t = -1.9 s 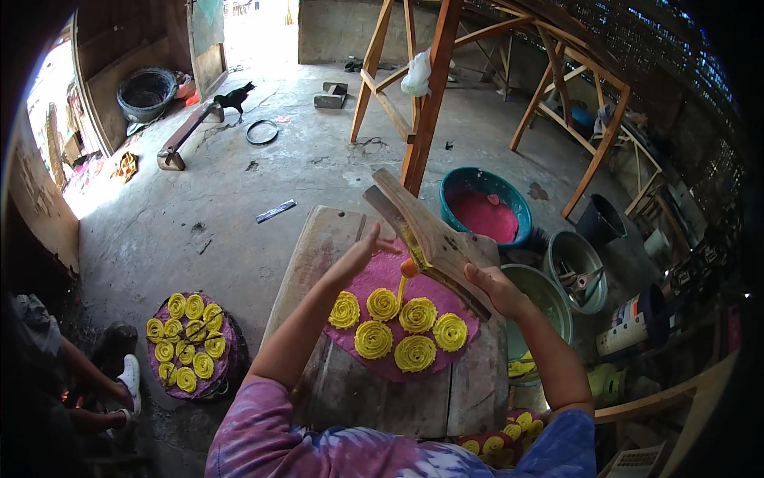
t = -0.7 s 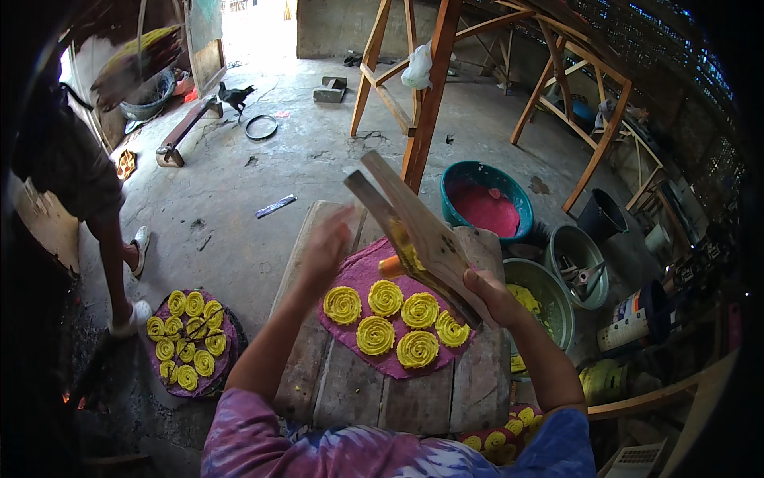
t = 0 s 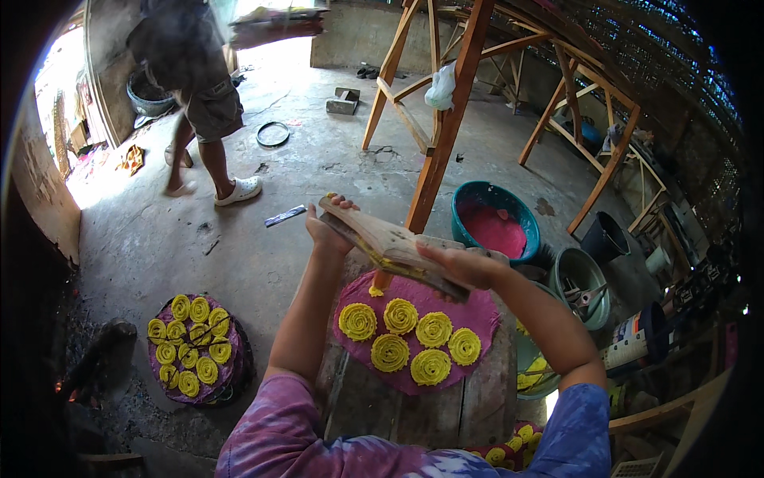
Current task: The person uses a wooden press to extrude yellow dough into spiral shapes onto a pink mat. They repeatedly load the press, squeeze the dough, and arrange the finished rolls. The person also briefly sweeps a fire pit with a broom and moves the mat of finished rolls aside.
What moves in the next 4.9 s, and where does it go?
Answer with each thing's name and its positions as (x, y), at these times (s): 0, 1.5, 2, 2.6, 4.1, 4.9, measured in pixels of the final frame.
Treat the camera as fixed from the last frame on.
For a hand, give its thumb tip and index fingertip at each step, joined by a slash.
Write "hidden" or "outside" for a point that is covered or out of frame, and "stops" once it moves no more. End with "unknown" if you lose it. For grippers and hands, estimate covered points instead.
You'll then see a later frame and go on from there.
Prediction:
wooden press half with orange tube: (384, 262) (414, 228) (469, 261) (507, 295) (481, 318) (500, 334)
wooden press half with white plunger: (396, 243) (431, 219) (489, 256) (526, 295) (503, 315) (522, 323)
left hand: (309, 205)/(331, 197) (372, 220)/(385, 245) (358, 286)/(359, 283) (324, 294)/(316, 290) (476, 247)/(465, 204) outside/(433, 450)
right hand: (417, 243)/(418, 279) (455, 233)/(443, 262) (511, 287)/(480, 304) (532, 324)/(490, 333) (509, 330)/(473, 354) (523, 322)/(495, 342)

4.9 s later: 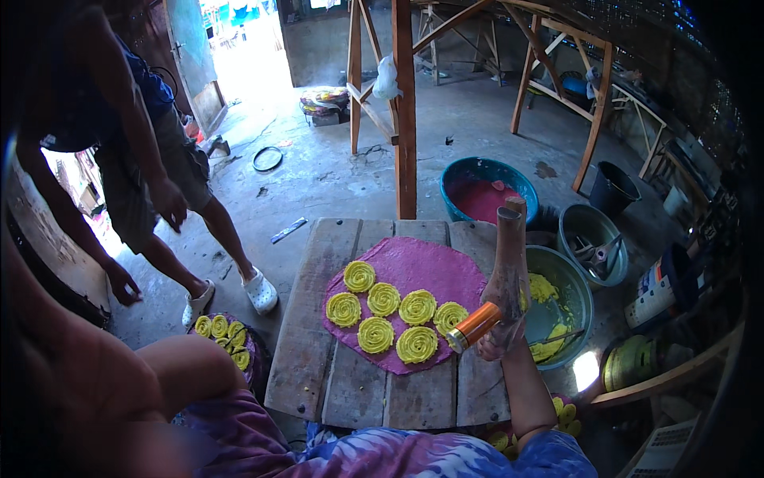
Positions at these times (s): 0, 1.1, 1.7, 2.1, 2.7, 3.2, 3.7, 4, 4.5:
wooden press half with orange tube: (495, 305) (492, 306) (501, 305) (521, 306) (518, 308) (512, 301) stops
wooden press half with white plunger: (517, 290) (512, 290) (522, 287) (540, 291) (538, 292) (531, 286) stops
round pink mat: (406, 304) (406, 304) (406, 304) (406, 304) (406, 304) (386, 306) (372, 297) (375, 291) (405, 294)
left hand: (170, 347)/(158, 285) (203, 312)/(177, 246) (210, 329)/(176, 265) (377, 354)/(375, 342) (381, 380)/(381, 374) (307, 302)/(307, 296) (440, 320)/(426, 285) (450, 307)/(436, 275) (460, 349)/(470, 319)
right hand: (521, 289)/(490, 314) (523, 300)/(490, 324) (526, 296)/(492, 317) (533, 303)/(497, 324) (533, 308)/(496, 328) (534, 303)/(497, 322) (535, 306)/(497, 323) (534, 308)/(497, 326) (529, 309)/(494, 329)

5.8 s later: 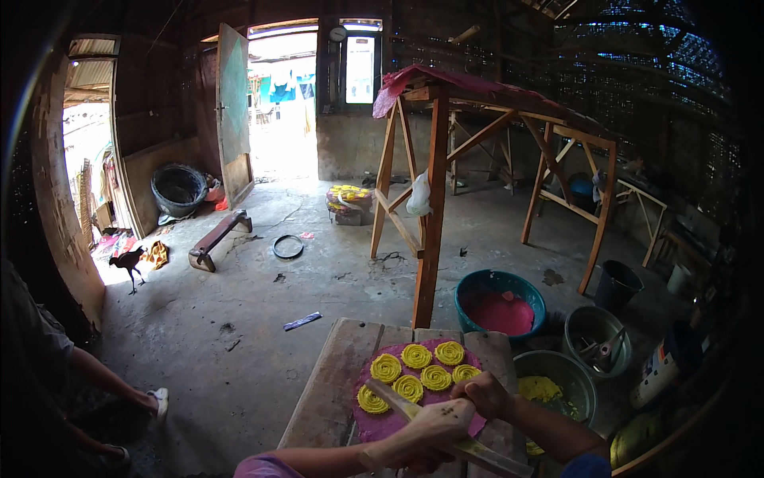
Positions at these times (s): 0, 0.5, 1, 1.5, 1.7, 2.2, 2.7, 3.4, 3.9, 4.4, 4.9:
wooden press half with orange tube: (436, 430) (431, 416) (417, 326) (281, 291) (306, 318) (374, 348) (415, 359) (401, 325) (402, 325) (309, 288) (401, 323)
wooden press half with white plunger: (439, 418) (468, 393) (494, 328) (328, 369) (335, 359) (336, 348) (338, 337) (321, 349) (319, 340) (353, 334) (459, 409)
dough-covered spatula: (557, 424) (557, 424) (557, 424) (541, 437) (536, 438) (559, 364) (485, 364) (455, 330) (457, 348) (561, 429) (543, 441)
left hand: (455, 422)/(466, 415) (427, 427)/(435, 415) (417, 329)/(429, 313) (294, 311)/(295, 292) (325, 335)/(320, 308) (389, 357)/(387, 331) (423, 354)/(420, 341) (416, 325)/(407, 311) (418, 325)/(401, 304) (336, 293)/(328, 278) (411, 327)/(416, 327)
right hand: (462, 390)/(454, 396) (461, 395)/(466, 368) (563, 326)/(550, 322) (550, 434)/(555, 423) (548, 433)/(549, 426) (567, 393)/(560, 391) (496, 379)/(481, 355) (452, 388)/(461, 352) (460, 398)/(458, 371) (541, 434)/(544, 431) (500, 381)/(442, 387)

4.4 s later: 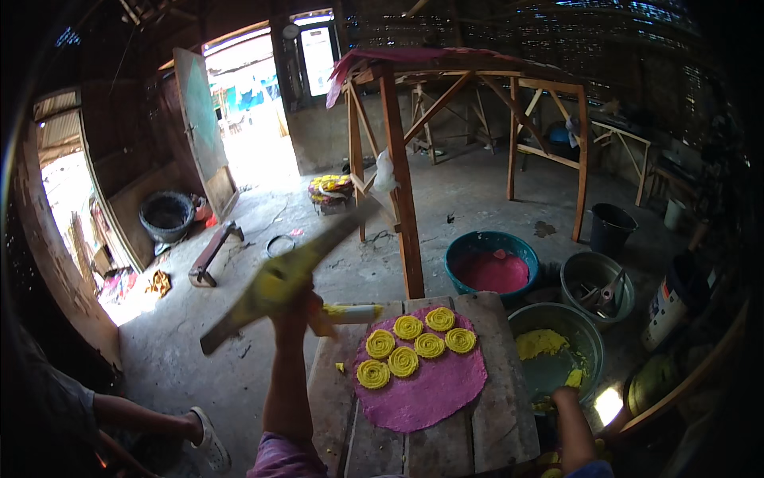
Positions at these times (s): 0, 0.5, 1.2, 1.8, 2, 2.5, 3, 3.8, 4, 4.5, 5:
wooden press half with orange tube: (282, 280) (375, 298) (402, 406) (396, 393) (394, 369) (384, 373) (372, 366) (402, 347) (385, 354) (370, 369) (379, 373)
wooden press half with white plunger: (328, 315) (444, 374) (426, 388) (432, 357) (418, 342) (399, 348) (388, 346) (421, 328) (404, 339) (393, 354) (405, 360)
dough-covered spatula: (571, 382) (549, 396) stops
left hand: (307, 280)/(297, 268) (384, 300)/(390, 300) (425, 437)/(443, 411) (329, 291)/(377, 273) (335, 287)/(370, 280) (313, 316)/(330, 308) (303, 304)/(321, 299) (328, 291)/(370, 278) (325, 293)/(356, 286) (306, 310)/(345, 307) (346, 388)/(360, 395)
right hand: (552, 390)/(555, 386) (481, 342)/(423, 354) (430, 440)/(430, 363) (491, 376)/(434, 431) (460, 348)/(430, 400) (425, 352)/(427, 386) (421, 357)/(429, 392) (460, 343)/(452, 375) (442, 353)/(440, 384) (425, 369)/(421, 398) (433, 378)/(417, 406)

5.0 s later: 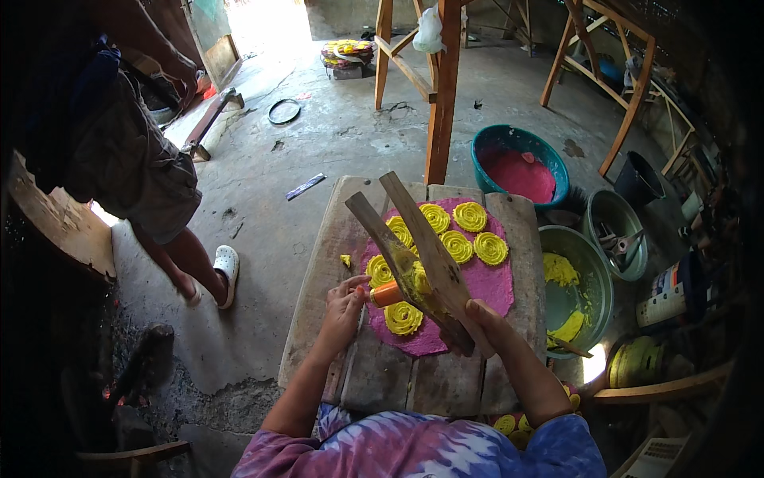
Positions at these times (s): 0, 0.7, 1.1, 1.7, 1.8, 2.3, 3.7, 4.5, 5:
wooden press half with orange tube: (406, 277) (433, 264) (447, 275) (456, 268) (449, 263) (460, 276) (508, 251) (558, 329) (477, 334)
wooden press half with white plunger: (441, 265) (465, 255) (482, 254) (474, 248) (469, 246) (478, 258) (533, 247) (584, 314) (502, 326)
left hand: (360, 290)/(375, 297) (385, 324)/(383, 310) (352, 136)/(420, 133) (364, 180)/(387, 182) (360, 175)/(383, 179) (366, 173)/(391, 184) (426, 293)/(423, 286) (346, 264)/(345, 241) (532, 240)/(531, 211)
right hand: (474, 299)/(442, 325) (495, 294)/(456, 306) (522, 282)/(481, 313) (503, 253)/(503, 300) (503, 254)/(503, 303) (516, 268)/(517, 315) (559, 279)/(530, 304) (568, 341)/(527, 364) (528, 345)/(484, 365)

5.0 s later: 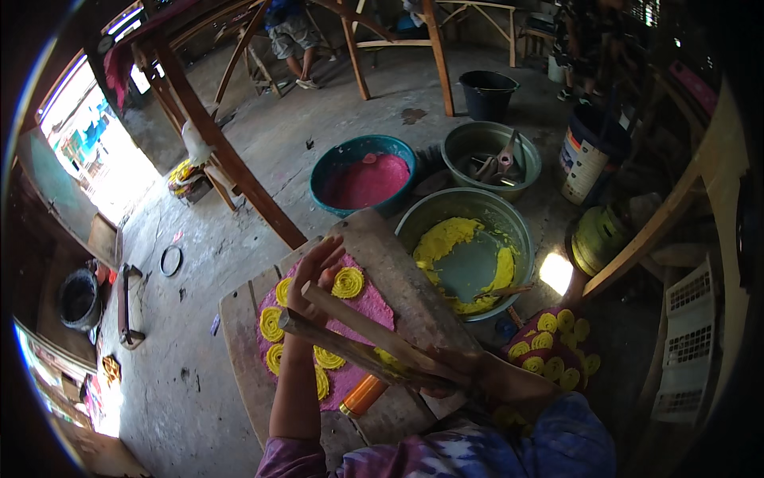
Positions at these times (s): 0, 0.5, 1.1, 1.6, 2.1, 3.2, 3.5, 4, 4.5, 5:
wooden press half with orange tube: (376, 364) (313, 375) (322, 359) (262, 336) (143, 345) (208, 294) (156, 342) (210, 417) (161, 378) (144, 369)
wooden press half with white plunger: (394, 343) (336, 358) (360, 413) (419, 237) (283, 336) (288, 392) (265, 357) (229, 315) (250, 317) (193, 407)
dough-covered spatula: (504, 292) (504, 292) hidden hidden (492, 297) (308, 379) (318, 375) (296, 350) (367, 290) (476, 254)
left hand: (327, 277)/(326, 245) (364, 381)/(357, 357) (359, 399)/(372, 386) (289, 334)/(287, 309) (144, 323)/(166, 292) (203, 287)/(236, 294) (147, 334)/(175, 315) (179, 406)/(175, 371) (146, 366)/(159, 341) (160, 371)/(143, 361)
right hand: (431, 341)/(409, 381) (380, 357)/(388, 362) (293, 423)/(254, 393) (499, 146)/(490, 151) (489, 290)/(497, 284) (397, 350)/(360, 342) (399, 358)/(367, 345) (356, 361)/(340, 343) (434, 311)/(419, 289) (499, 265)/(489, 257)

